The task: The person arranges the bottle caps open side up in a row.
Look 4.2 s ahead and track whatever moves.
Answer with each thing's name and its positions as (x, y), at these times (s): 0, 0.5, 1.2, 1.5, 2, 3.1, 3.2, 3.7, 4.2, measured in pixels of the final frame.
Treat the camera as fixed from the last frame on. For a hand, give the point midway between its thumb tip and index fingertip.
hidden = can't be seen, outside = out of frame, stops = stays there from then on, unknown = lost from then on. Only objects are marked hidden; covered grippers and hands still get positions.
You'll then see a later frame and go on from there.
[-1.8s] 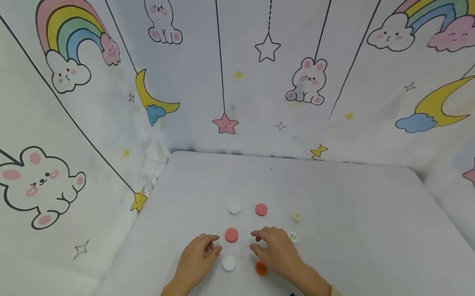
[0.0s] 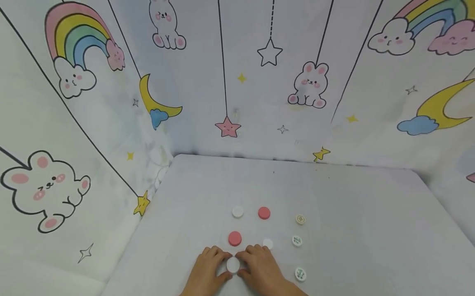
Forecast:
plain white bottle cap: (233, 265) (234, 260) (234, 254) (232, 257) (233, 257) (231, 267) stops
left hand: (233, 267) (233, 262) (234, 256) (231, 254) (231, 257) (229, 270) stops

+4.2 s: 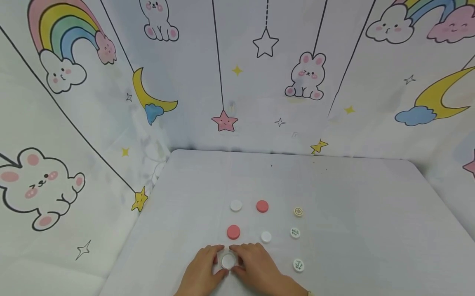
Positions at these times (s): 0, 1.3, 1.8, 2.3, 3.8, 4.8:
orange bottle cap: hidden (264, 264) (264, 264) (264, 264) (268, 254) (267, 251)
left hand: (227, 261) (260, 262) (263, 264) (263, 265) (269, 256) (267, 254)
right hand: (232, 260) (268, 261) (269, 265) (267, 266) (270, 255) (269, 255)

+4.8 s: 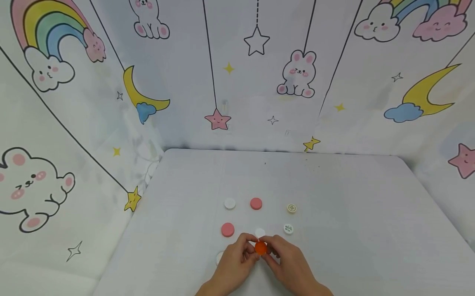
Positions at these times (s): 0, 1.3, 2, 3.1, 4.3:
orange bottle cap: (260, 247) (258, 257) (258, 257) hidden hidden
left hand: (260, 250) (259, 259) (258, 260) (277, 255) (290, 258)
right hand: (262, 251) (260, 260) (259, 260) (288, 254) (298, 262)

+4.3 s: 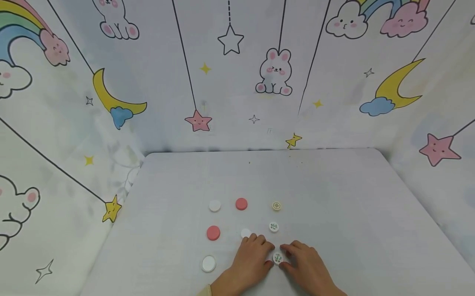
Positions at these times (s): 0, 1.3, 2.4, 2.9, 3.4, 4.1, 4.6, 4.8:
white bottle cap with green print: (278, 258) (279, 254) (278, 247) (278, 246) (278, 247) (278, 254) stops
left hand: (275, 256) (278, 255) (278, 249) (280, 247) (277, 249) (277, 257) stops
right hand: (282, 260) (280, 257) (281, 251) (283, 247) (281, 250) (281, 257) (280, 261) (280, 261)

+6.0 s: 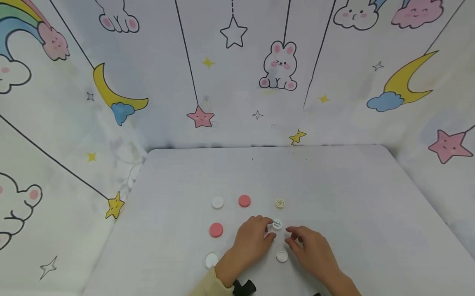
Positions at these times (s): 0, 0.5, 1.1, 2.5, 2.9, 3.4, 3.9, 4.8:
white bottle cap with green print: (277, 224) (277, 224) (279, 225) (283, 217) (285, 217) (285, 219) (284, 223) (282, 228)
left hand: (275, 230) (275, 226) (277, 226) (283, 219) (284, 217) (283, 220) (284, 225) (280, 230)
right hand: (289, 238) (285, 229) (281, 227) (287, 220) (287, 219) (288, 221) (287, 226) (283, 230)

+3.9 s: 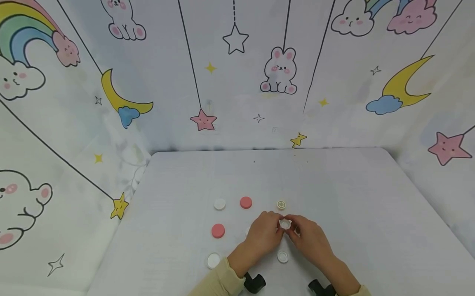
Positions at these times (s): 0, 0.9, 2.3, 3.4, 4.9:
left hand: (285, 226) (281, 230) (267, 203) (281, 207) (283, 202)
right hand: (288, 226) (284, 230) (300, 212) (285, 207) (287, 203)

